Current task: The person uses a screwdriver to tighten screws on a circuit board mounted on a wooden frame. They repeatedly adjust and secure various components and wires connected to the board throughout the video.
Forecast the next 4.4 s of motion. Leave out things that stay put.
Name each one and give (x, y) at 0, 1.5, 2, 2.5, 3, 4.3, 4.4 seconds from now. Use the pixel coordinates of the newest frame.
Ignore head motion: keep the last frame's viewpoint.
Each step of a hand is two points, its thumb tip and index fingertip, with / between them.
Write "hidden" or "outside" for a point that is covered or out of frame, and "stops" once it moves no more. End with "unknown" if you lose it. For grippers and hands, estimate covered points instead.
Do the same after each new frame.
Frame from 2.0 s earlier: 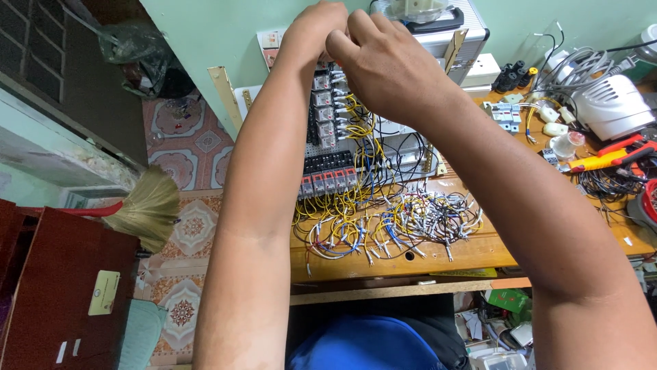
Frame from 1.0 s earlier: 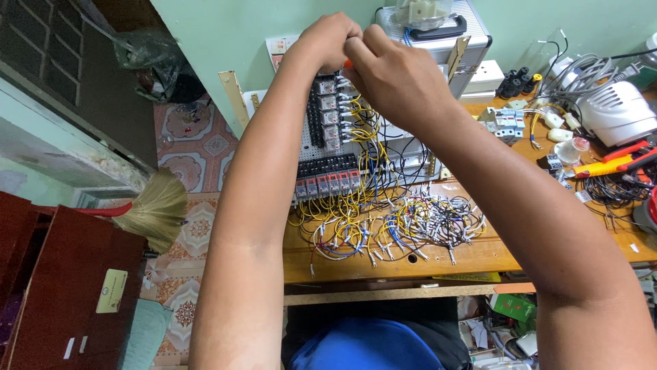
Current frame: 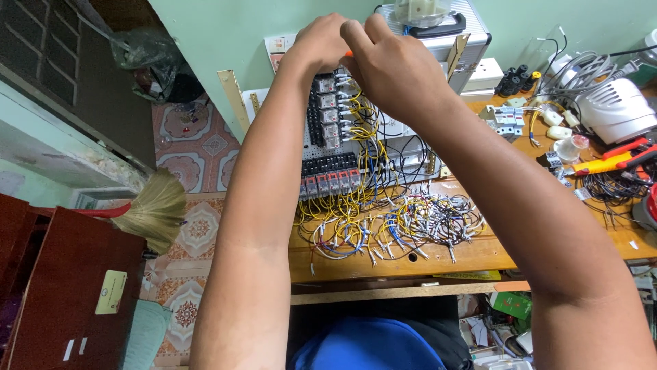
orange and blue screwdriver: (349, 53) (348, 62) (348, 64) (348, 67) (352, 59) (350, 57) hidden
left hand: (346, 48)/(341, 51) (344, 48)/(346, 54) (365, 29)/(342, 46) (366, 31)/(343, 49) (345, 40)/(340, 49) (346, 47)/(341, 45) (345, 47)/(340, 45)
right hand: (346, 57)/(355, 37) (349, 57)/(355, 45) (353, 63)/(363, 51) (352, 66)/(360, 51) (334, 61)/(360, 41) (358, 60)/(351, 63) (330, 86)/(348, 62)

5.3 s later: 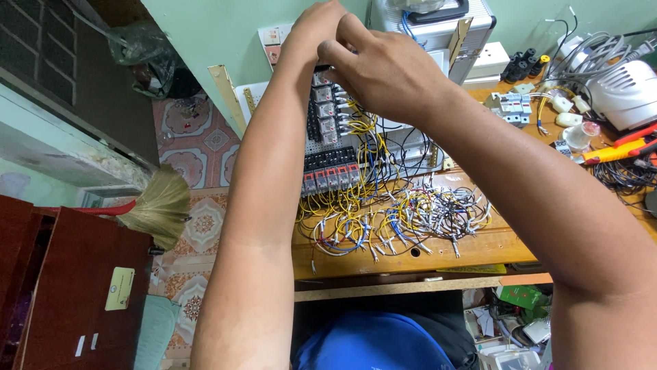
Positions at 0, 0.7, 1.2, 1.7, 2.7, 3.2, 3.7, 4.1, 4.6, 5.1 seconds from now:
left hand: (337, 44)/(336, 29) (340, 44)/(355, 50) (338, 47)/(336, 41) (344, 46)/(352, 51) (337, 47)/(347, 53) (335, 47)/(346, 54) (331, 47)/(350, 57) (337, 50)/(359, 54) (336, 48)/(358, 56) (335, 48)/(346, 56)
right hand: (331, 69)/(337, 57) (338, 59)/(347, 42) (356, 68)/(335, 51) (347, 56)/(347, 38) (341, 59)/(345, 30) (354, 64)/(340, 41) (346, 55)/(346, 36) (336, 58)/(346, 39) (347, 55)/(347, 46) (350, 68)/(340, 32)

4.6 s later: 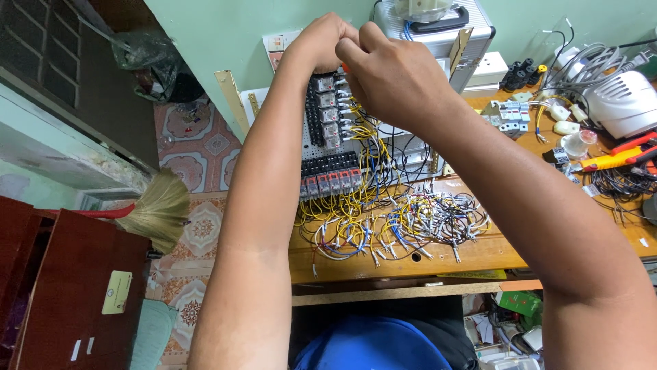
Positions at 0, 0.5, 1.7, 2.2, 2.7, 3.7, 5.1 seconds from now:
orange and blue screwdriver: (345, 68) (347, 66) (349, 62) (351, 65) (450, 187) (493, 229) (496, 228)
black wire: hidden hidden hidden hidden (381, 89) (385, 70) (433, 97)
left hand: (340, 56)/(361, 64) (339, 56)/(350, 64) (341, 61)/(353, 63) (342, 58)/(364, 63) (366, 61)/(369, 50) (395, 46)/(399, 44) (451, 51)/(458, 49)
right hand: (353, 64)/(353, 54) (355, 76)/(346, 41) (349, 64)/(350, 33) (346, 70)/(362, 56) (472, 183)/(467, 183) (519, 229)/(510, 227) (523, 229)/(514, 227)

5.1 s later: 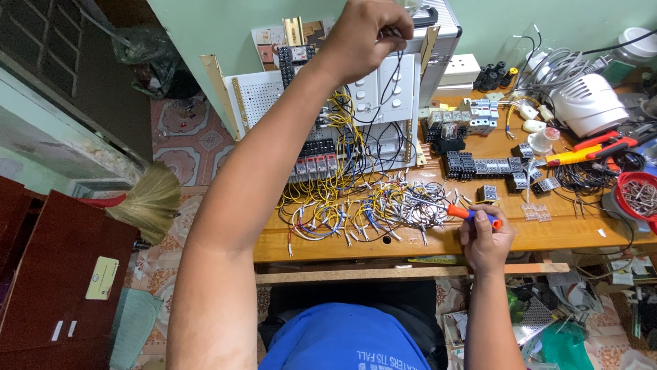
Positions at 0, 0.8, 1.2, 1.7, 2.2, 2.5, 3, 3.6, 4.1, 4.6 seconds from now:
black wire: (391, 82) (439, 89) hidden hidden hidden hidden hidden hidden hidden hidden
left hand: (406, 41)/(410, 38) (448, 48)/(451, 37) (417, 67)/(423, 51) (346, 168)/(348, 161) (337, 212)/(336, 206) (334, 214)/(337, 210) (329, 185)/(328, 184) (315, 44)/(312, 44) (317, 63)/(327, 60) (321, 66)/(326, 62)

